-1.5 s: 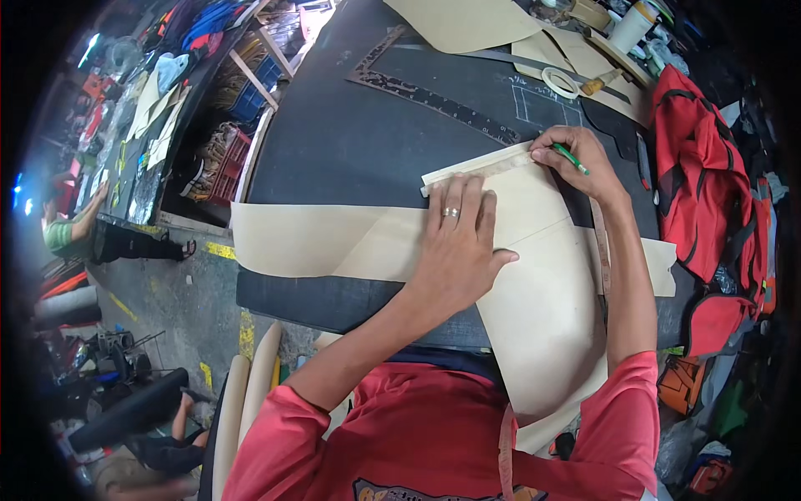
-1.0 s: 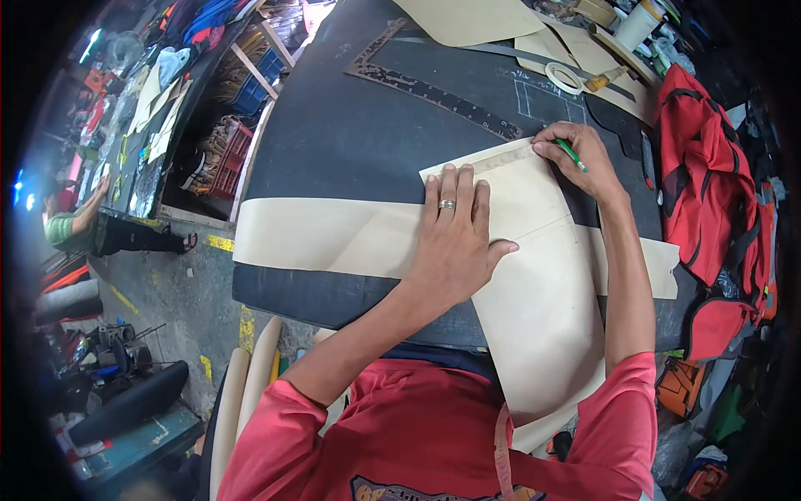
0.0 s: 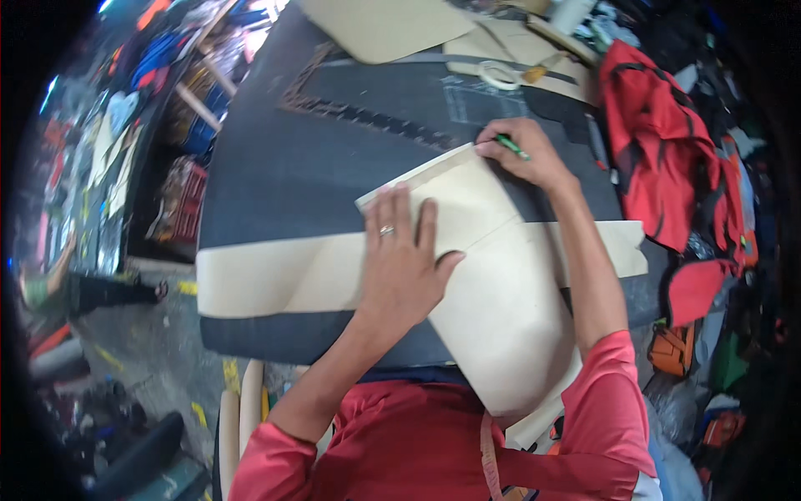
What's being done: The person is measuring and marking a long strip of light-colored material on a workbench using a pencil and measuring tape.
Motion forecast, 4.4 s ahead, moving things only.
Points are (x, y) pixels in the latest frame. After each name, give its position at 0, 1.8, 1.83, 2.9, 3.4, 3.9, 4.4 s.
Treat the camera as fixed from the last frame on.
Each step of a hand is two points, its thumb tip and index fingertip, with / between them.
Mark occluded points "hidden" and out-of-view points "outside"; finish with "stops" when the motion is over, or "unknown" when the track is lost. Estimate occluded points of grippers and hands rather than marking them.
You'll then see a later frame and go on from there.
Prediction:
green pencil: (511, 145) (506, 240) (508, 254) (503, 240) stops
measuring tape: (441, 168) (419, 191) (422, 195) (405, 210) (406, 199) stops
wide beige paper pattern piece: (488, 278) (480, 289) (485, 294) (515, 306) (507, 308) stops
left hand: (459, 254)/(427, 201) (486, 332)/(478, 271) (483, 323)/(474, 263) (458, 312)/(439, 266) (468, 270)/(448, 212) stops
right hand: (482, 149)/(485, 143) (485, 216)/(489, 215) (488, 221)/(491, 221) (481, 224)/(486, 222) (480, 219)/(484, 219) (479, 217)/(481, 219) (476, 216)/(478, 216)

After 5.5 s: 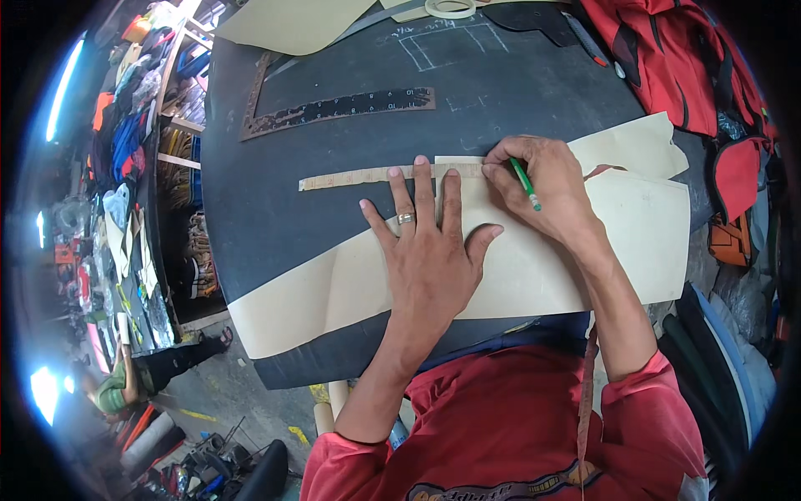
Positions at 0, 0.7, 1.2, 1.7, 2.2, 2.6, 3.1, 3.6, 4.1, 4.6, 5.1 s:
green pencil: (526, 183) (529, 180) (529, 182) (530, 182) (531, 182) (531, 182) (531, 182) (531, 182) (528, 182) (609, 191) (604, 196)
measuring tape: (405, 172) (403, 172) (404, 173) (403, 173) (404, 172) (405, 172) (406, 172) (404, 172) (417, 172) (474, 172) (475, 174)
right hand: (496, 167)/(496, 167) (491, 170)/(491, 167) (492, 170)/(491, 168) (492, 170)/(493, 166) (491, 171)/(491, 168) (492, 169)/(491, 167) (492, 170)/(491, 169) (491, 170)/(491, 168) (493, 171)/(497, 165) (572, 177)/(575, 176) (572, 179)/(575, 177)

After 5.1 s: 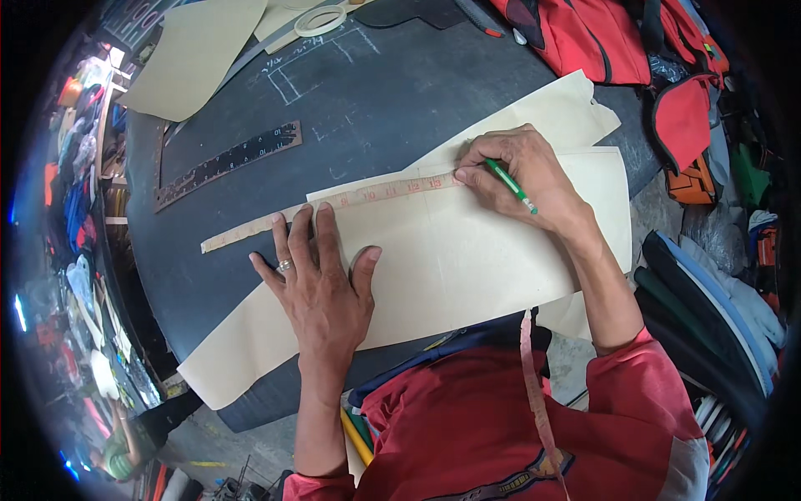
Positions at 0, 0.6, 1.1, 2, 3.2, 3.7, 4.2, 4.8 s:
green pencil: (511, 184) (510, 186) (526, 183) (523, 176) (525, 170) (528, 170) (526, 170) (533, 168)
right hand: (467, 174)/(472, 170) (467, 173)/(477, 176) (474, 178)/(494, 177) (472, 174)/(494, 176) (477, 174)/(494, 172) (476, 174)/(498, 172) (478, 174)/(501, 173) (484, 170)/(509, 168)

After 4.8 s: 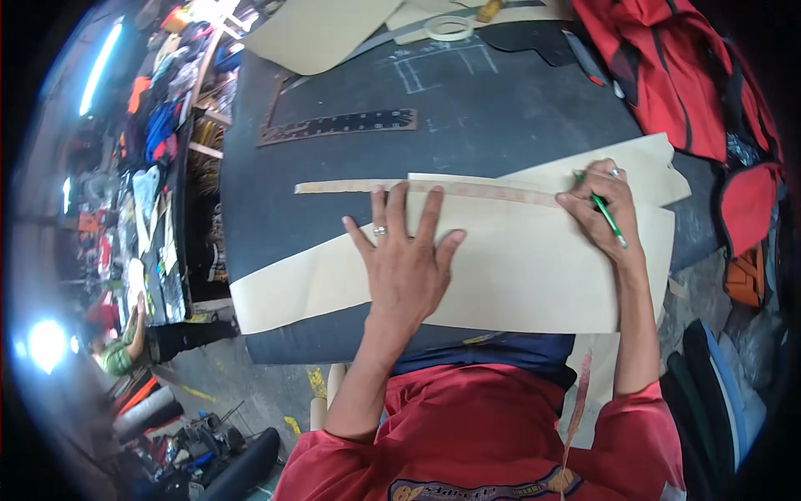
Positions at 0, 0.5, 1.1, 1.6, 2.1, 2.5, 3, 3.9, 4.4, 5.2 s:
measuring tape: (461, 189) (460, 190) (458, 190) (457, 190) (456, 189) (457, 189) (463, 175) hidden hidden (546, 444)
wide beige paper pattern piece: (532, 259) (532, 259) (532, 259) (532, 259) (532, 259) (532, 259) (533, 258) hidden hidden (599, 236)
long beige paper strip: (344, 273) (344, 273) (344, 273) (344, 273) (344, 273) (344, 273) (344, 273) (344, 273) (344, 273) (455, 248)
right hand: (561, 201)/(583, 205) (560, 198)/(580, 204) (555, 204)/(574, 208) (553, 203)/(572, 207) (552, 201)/(569, 207) (555, 199)/(571, 205) (557, 211)/(577, 180) unknown

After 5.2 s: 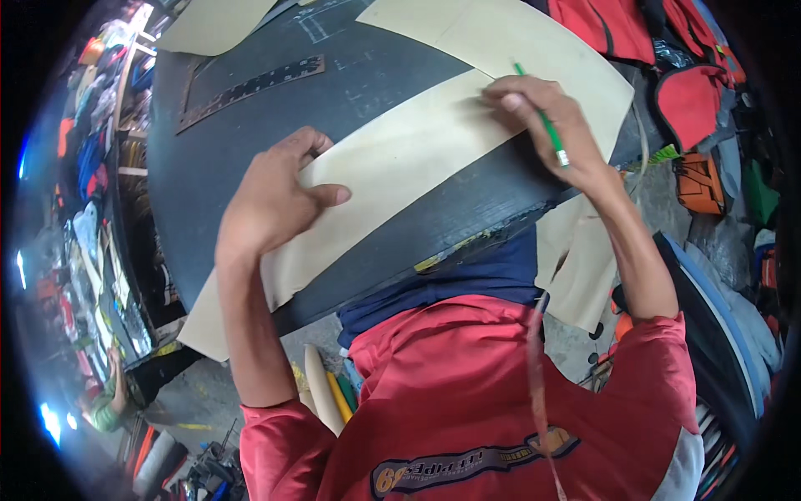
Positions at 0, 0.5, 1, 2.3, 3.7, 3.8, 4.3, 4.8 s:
green pencil: (544, 116) (433, 113) (530, 80) (623, 20) (436, 90) (431, 88) (429, 52) (499, 110)
long beige paper strip: (382, 169) (211, 178) (184, 258) (283, 18) (319, 194) (314, 196) (282, 203) (286, 191)
right hand: (503, 104)/(495, 92) (385, 111)/(377, 95) (488, 66)/(488, 47) outside (397, 148)/(383, 81) (399, 150)/(380, 84) (394, 87)/(414, 69) (469, 104)/(465, 95)

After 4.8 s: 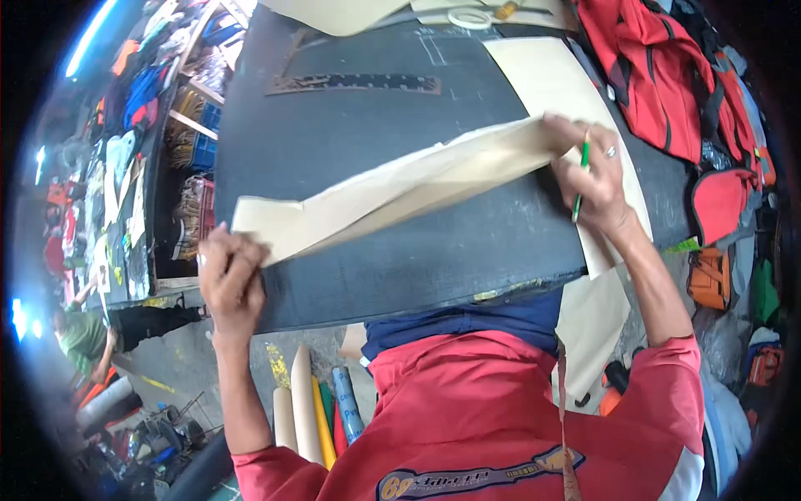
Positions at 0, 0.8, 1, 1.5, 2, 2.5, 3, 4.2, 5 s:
green pencil: (582, 178) (564, 210) (502, 144) (466, 80) (457, 204) (421, 228) (417, 306) (396, 255) (433, 177)
long beige paper strip: (407, 185) (382, 204) (373, 206) (372, 199) (349, 172) (358, 180) (360, 198) (336, 135) (352, 143)
left hand: (250, 263)/(259, 253) (309, 328)/(298, 290) (322, 354)/(315, 311) (329, 354)/(350, 305) (466, 282)/(409, 225) (310, 108)/(258, 98) (312, 152)/(269, 125) (287, 103)/(253, 92) (324, 102)/(313, 92)
right hand: (559, 165)/(562, 158) (528, 165)/(525, 166) (454, 117)/(459, 110) (441, 83)/(437, 74) (415, 206)/(422, 181) (413, 225)/(392, 212) (396, 324)/(381, 290) (380, 279)/(354, 239) (397, 178)/(408, 147)

